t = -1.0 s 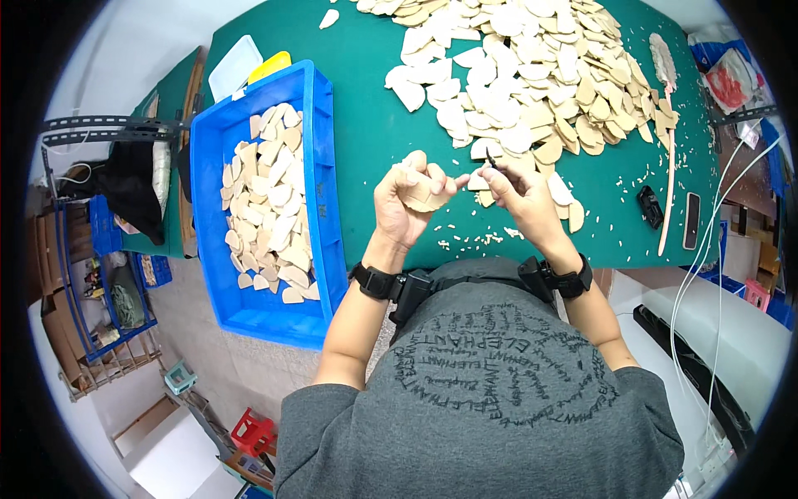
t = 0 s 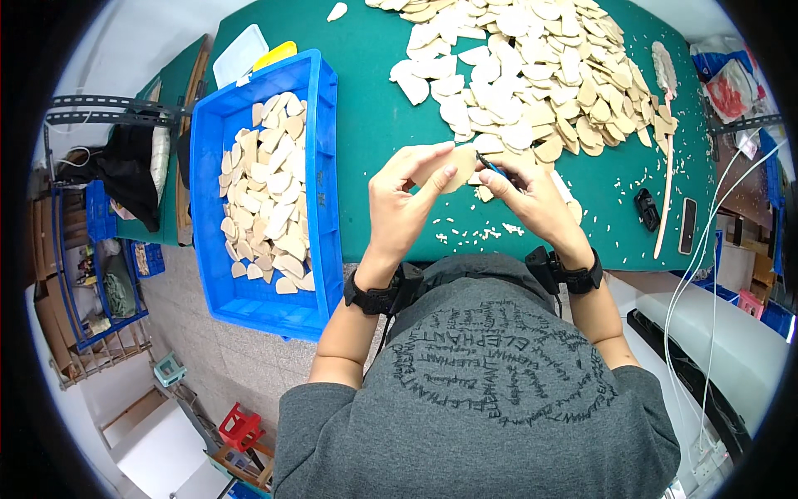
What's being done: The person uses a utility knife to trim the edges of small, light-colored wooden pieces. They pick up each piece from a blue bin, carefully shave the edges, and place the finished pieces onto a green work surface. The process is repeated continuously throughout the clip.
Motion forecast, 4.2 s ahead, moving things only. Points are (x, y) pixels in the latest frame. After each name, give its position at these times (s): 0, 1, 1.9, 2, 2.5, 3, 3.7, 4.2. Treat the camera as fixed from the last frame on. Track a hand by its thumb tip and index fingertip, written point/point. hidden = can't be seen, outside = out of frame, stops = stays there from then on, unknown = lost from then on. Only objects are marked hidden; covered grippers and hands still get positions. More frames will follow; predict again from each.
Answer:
small blue-handled cutting tool: (494, 167) (513, 155) (511, 142) (503, 141) (492, 162) (492, 165) (487, 168) (507, 156)
half-round wooden piece: (458, 168) (318, 159) hidden hidden hidden hidden hidden hidden
half-round wooden piece: hidden hidden (452, 140) (440, 144) (459, 169) (460, 174) (446, 171) hidden
left hand: (452, 171)/(450, 147) (312, 161)/(305, 148) (448, 117)/(471, 110) (432, 121)/(470, 115) (458, 161)/(461, 146) (461, 167)/(462, 150) (441, 165)/(442, 149) (435, 120)/(415, 108)
right hand: (483, 177)/(480, 165) (507, 166)/(500, 167) (504, 152)/(500, 148) (497, 152)/(490, 150) (484, 173)/(478, 163) (487, 179)/(482, 172) (480, 178)/(478, 174) (503, 165)/(499, 164)

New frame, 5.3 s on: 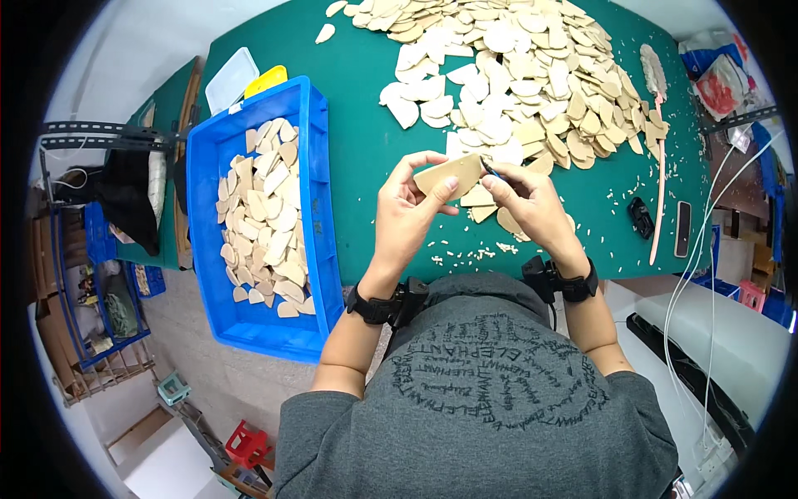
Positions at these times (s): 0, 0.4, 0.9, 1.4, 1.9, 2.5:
small blue-handled cutting tool: (491, 171) (488, 174) (498, 165) (512, 164) (488, 155) (487, 175)
half-round wooden piece: (425, 89) (425, 89) (425, 89) (429, 88) (455, 158) (451, 180)
right hand: (485, 182)/(482, 173) (484, 186)/(482, 184) (493, 175)/(489, 179) (504, 171)/(504, 168) (483, 166)/(479, 161) (478, 185)/(481, 185)

